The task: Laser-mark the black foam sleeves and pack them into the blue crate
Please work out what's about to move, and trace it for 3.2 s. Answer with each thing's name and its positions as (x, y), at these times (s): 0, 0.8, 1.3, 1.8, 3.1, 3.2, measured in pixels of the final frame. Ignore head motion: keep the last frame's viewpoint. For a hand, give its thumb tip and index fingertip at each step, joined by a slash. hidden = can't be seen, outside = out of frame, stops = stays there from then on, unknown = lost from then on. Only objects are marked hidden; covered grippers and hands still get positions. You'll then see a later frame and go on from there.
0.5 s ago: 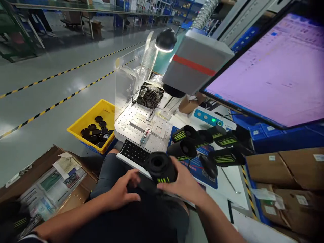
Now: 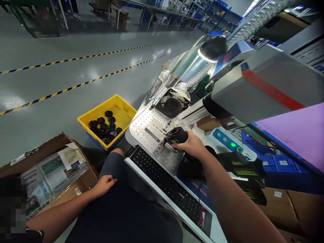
right hand: (172, 144)/(181, 133) (170, 143)/(176, 133) (170, 143)/(175, 134) (169, 143)/(175, 131) (150, 189)/(152, 177) (152, 188)/(155, 176)

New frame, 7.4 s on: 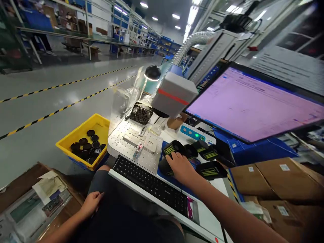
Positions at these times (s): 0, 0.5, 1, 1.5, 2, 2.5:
black foam sleeve with green stripes: (168, 165) (161, 149) (151, 141) stops
right hand: (177, 171)/(167, 158) (162, 157)/(166, 142) (147, 146)/(155, 137) (149, 147)/(156, 138) (150, 147)/(154, 136) (151, 148)/(153, 135)

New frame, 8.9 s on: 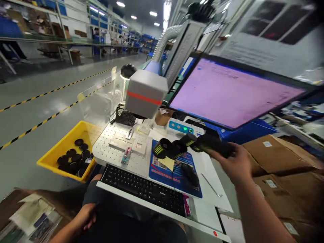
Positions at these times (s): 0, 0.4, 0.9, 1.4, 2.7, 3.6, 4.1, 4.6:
black foam sleeve with green stripes: (215, 146) (150, 149) (141, 145) (140, 145) (137, 145) stops
right hand: (206, 150)/(220, 143) (147, 157)/(157, 143) (136, 151)/(144, 140) (136, 152)/(142, 139) (134, 153)/(138, 134) (131, 202)/(126, 189) (146, 174)/(146, 164) (136, 152)/(145, 135)

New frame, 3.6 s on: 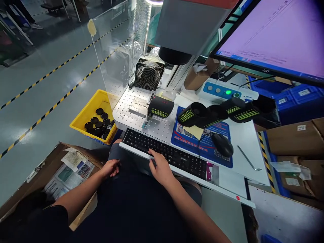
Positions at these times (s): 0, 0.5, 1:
right hand: (151, 160)/(147, 149) (169, 137)/(169, 128) (158, 115)/(170, 97)

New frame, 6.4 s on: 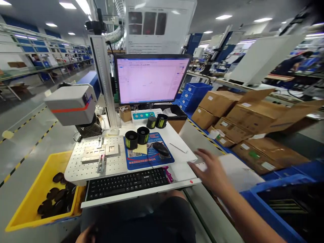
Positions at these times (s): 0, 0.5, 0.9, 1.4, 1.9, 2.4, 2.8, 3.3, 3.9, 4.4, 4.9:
black foam sleeve with green stripes: (131, 140) (129, 139) (134, 146) (144, 199) (145, 208) (146, 209) (145, 210) (144, 209) (128, 214) (112, 149) (112, 150)
right hand: (188, 161)/(191, 153) (129, 145)/(130, 139) (138, 155)/(144, 156) (153, 211)/(162, 216) (152, 211)/(154, 190) (147, 214)/(153, 189) (149, 214)/(154, 187) (155, 210)/(153, 190) (129, 231)/(120, 197) (105, 160)/(105, 146) (105, 160)/(102, 149)

